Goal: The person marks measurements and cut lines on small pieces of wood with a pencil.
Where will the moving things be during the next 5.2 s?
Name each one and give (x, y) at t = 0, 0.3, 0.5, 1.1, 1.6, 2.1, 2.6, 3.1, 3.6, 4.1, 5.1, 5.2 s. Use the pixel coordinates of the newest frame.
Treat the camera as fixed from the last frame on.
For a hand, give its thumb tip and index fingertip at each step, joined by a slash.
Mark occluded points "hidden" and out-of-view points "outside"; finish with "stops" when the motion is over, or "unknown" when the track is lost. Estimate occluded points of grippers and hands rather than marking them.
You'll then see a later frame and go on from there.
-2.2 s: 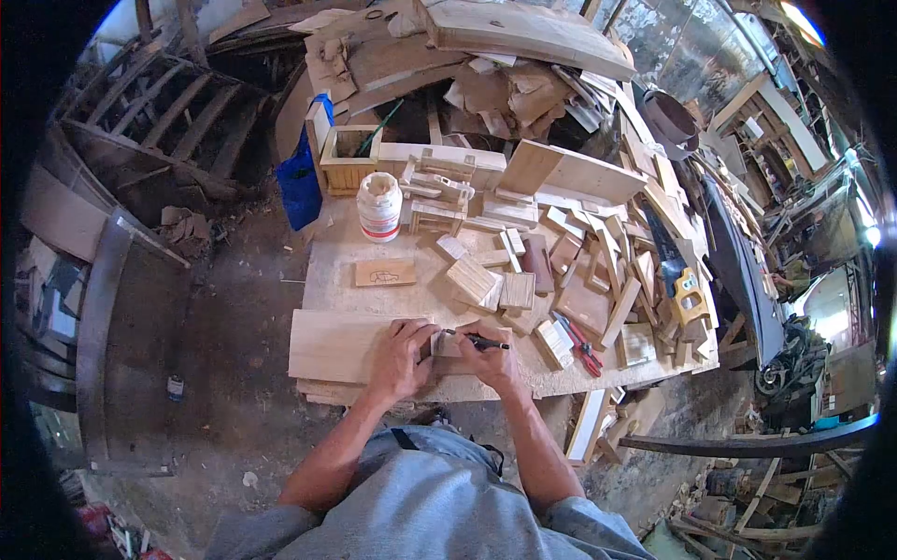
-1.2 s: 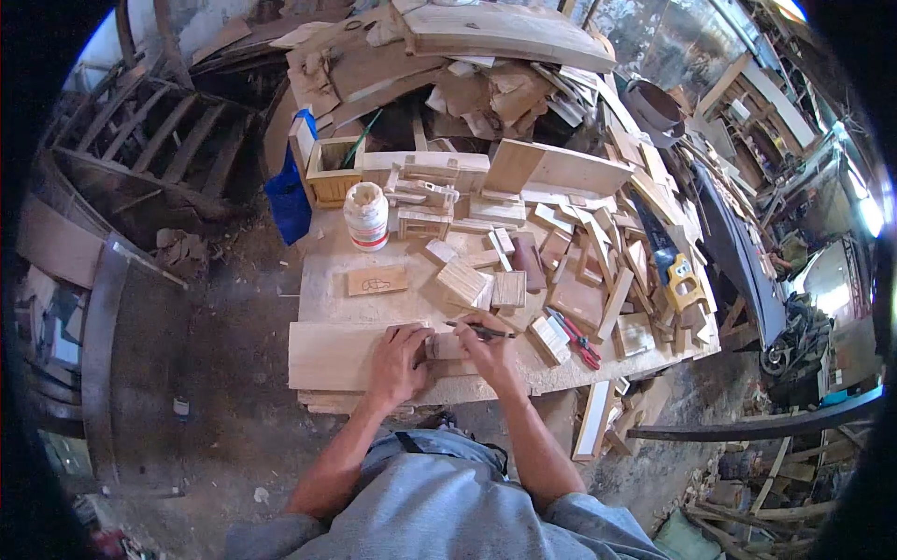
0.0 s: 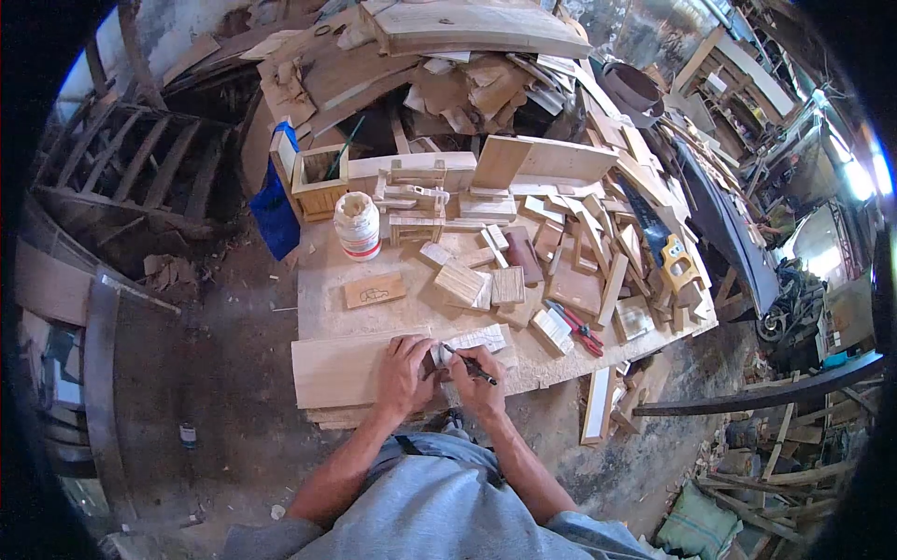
black pencil: (471, 365) (483, 360) (492, 357) (504, 355) (507, 351) (506, 352) (511, 356) (515, 360) (536, 364) (529, 350) (519, 346) (514, 339)
left hand: (437, 374)/(434, 342) (441, 374)/(433, 344) (445, 374)/(433, 342) (445, 374)/(434, 343) (440, 373)/(432, 341) (439, 373)/(432, 340) (440, 373)/(432, 340) (440, 372)/(432, 341) (440, 372)/(432, 341) (439, 377)/(432, 343) (465, 392)/(446, 352) (463, 375)/(447, 334)
right hand: (454, 358)/(458, 357) (469, 353)/(472, 351) (479, 350)/(481, 347) (489, 347)/(490, 348) (491, 346)/(494, 345) (492, 345)/(496, 345) (498, 348)/(504, 350) (500, 354)/(505, 354) (521, 356)/(520, 353) (510, 341)/(507, 341) (502, 332)/(498, 332) (496, 328)/(494, 329)

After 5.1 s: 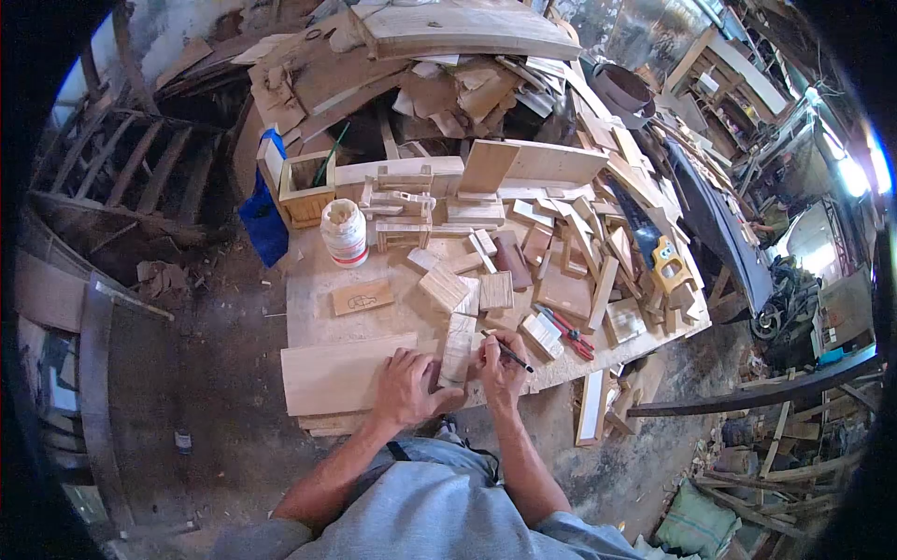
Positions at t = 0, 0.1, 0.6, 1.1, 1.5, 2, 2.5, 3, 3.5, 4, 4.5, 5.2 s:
black pencil: (507, 351) (503, 344) (498, 331) (495, 338) (491, 342) (486, 344) (491, 344) (485, 343) (488, 343) (494, 341) (498, 332) (498, 335)
left hand: (454, 398)/(434, 358) (452, 381)/(434, 340) (453, 382)/(443, 341) (453, 382)/(443, 340) (446, 382)/(443, 339) (448, 383)/(445, 338) (447, 382)/(440, 339) (448, 383)/(441, 340) (450, 382)/(443, 342) (456, 382)/(442, 340) (456, 382)/(442, 343) (458, 390)/(446, 339)
right hand: (490, 338)/(486, 338) (484, 334)/(482, 335) (481, 324)/(480, 325) (478, 334)/(477, 333) (473, 335)/(472, 335) (466, 344)/(464, 342) (469, 337)/(469, 336) (463, 338)/(465, 337) (469, 336)/(468, 335) (475, 331)/(474, 330) (478, 324)/(475, 324) (482, 327)/(480, 327)

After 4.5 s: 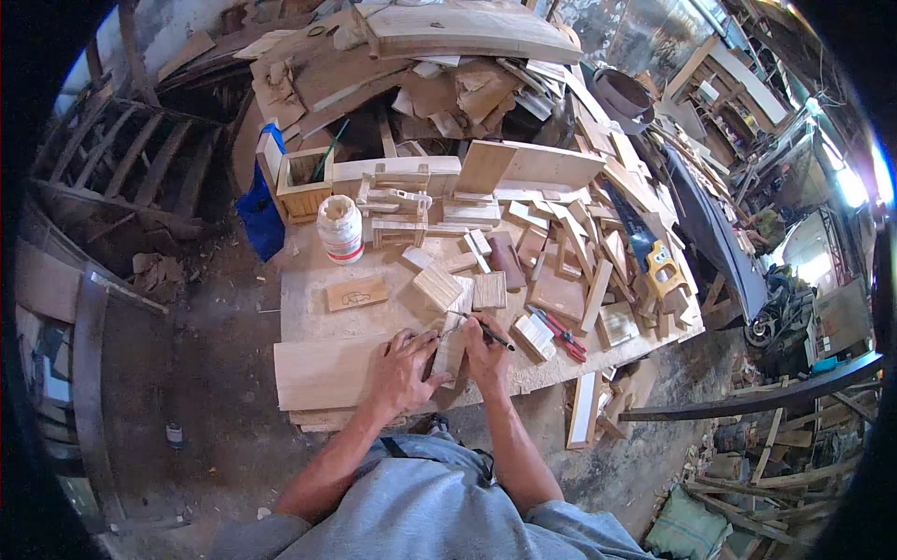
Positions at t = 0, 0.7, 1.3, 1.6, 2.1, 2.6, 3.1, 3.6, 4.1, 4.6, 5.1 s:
black pencil: (491, 332) (490, 334) (516, 340) (530, 350) (517, 349) (501, 347) (484, 345) (447, 343) (445, 346) stops
small wood block with drawn lines: (450, 349) (449, 350) (450, 353) (445, 352) (442, 349) (441, 351) (436, 353) (430, 351) stops
left hand: (448, 381)/(435, 341) (449, 389)/(439, 338) (451, 391)/(427, 342) (415, 379)/(411, 339) (404, 372)/(406, 338) stops
right hand: (471, 323)/(468, 324) (475, 326)/(473, 326) (501, 322)/(497, 322) (516, 338)/(510, 335) (657, 547)/(631, 559) outside (467, 334)/(453, 343) (427, 342)/(432, 342) (427, 350)/(429, 349) (427, 347)/(430, 347) (424, 357)/(430, 357)

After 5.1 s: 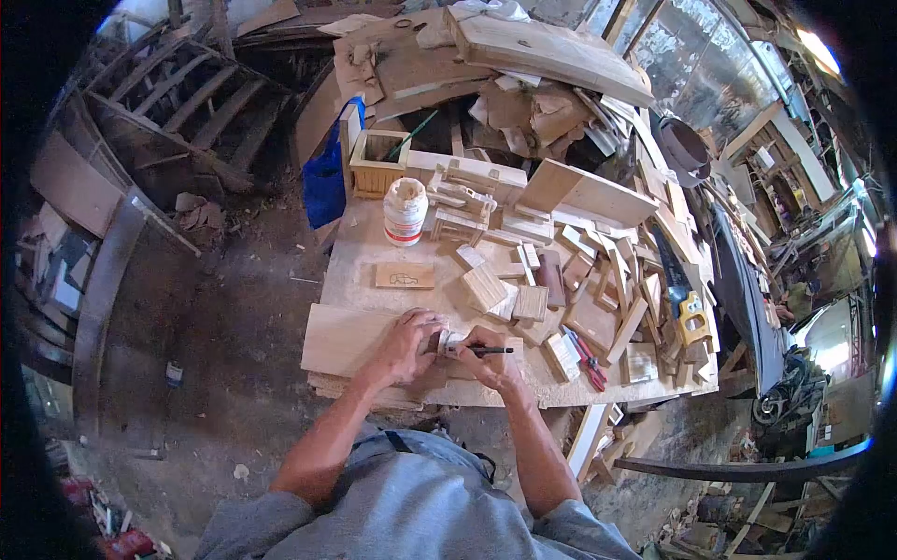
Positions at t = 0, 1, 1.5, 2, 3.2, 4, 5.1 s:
black pencil: (482, 350) (479, 351) (479, 350) (479, 347) (564, 355) (545, 362) (524, 358)
left hand: (429, 360)/(441, 328) (428, 360)/(441, 328) (427, 357)/(443, 324) (427, 359)/(442, 326) (435, 362)/(441, 327) (440, 368)/(441, 336) (414, 342)/(423, 309)
right hand: (459, 349)/(464, 351) (458, 352)/(463, 355) (458, 348)/(465, 349) (456, 346)/(463, 348) (556, 327)/(546, 332) (536, 347)/(533, 339) (536, 371)/(544, 340)

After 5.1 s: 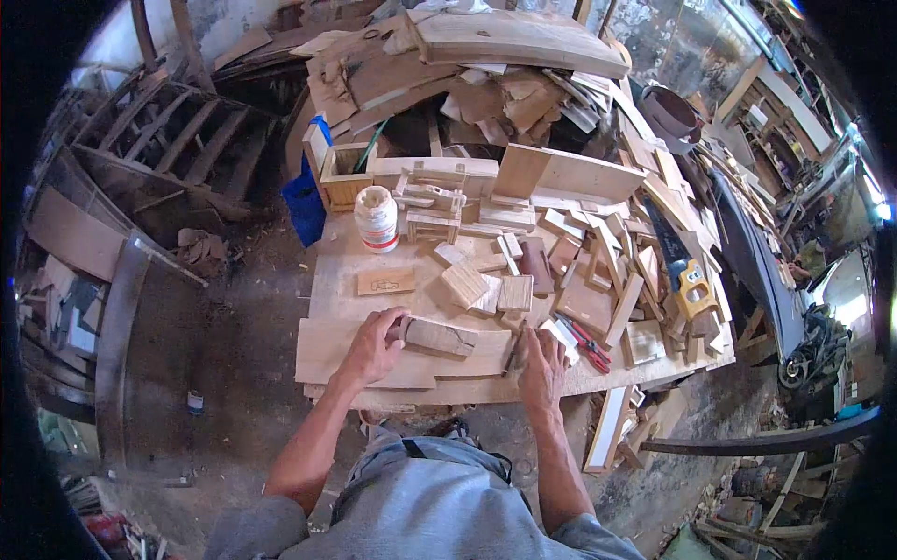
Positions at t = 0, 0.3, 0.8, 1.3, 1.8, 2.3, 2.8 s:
black pencil: (513, 350) (497, 353) (507, 345) (513, 338) (510, 339) (532, 345) (563, 315)
small wood block with drawn lines: (439, 337) (453, 348) (465, 355) (471, 358) (472, 355) (447, 352) (433, 347)
left hand: (398, 345)/(402, 312) (410, 362)/(413, 328) (431, 376)/(428, 339) (436, 379)/(432, 347) (437, 376)/(435, 342) (423, 381)/(409, 350) (412, 373)/(401, 341)
right hand: (527, 362)/(532, 330) (486, 377)/(497, 328) (494, 374)/(503, 328) (501, 378)/(507, 336) (503, 377)/(510, 333) (538, 365)/(539, 340) (564, 332)/(569, 316)

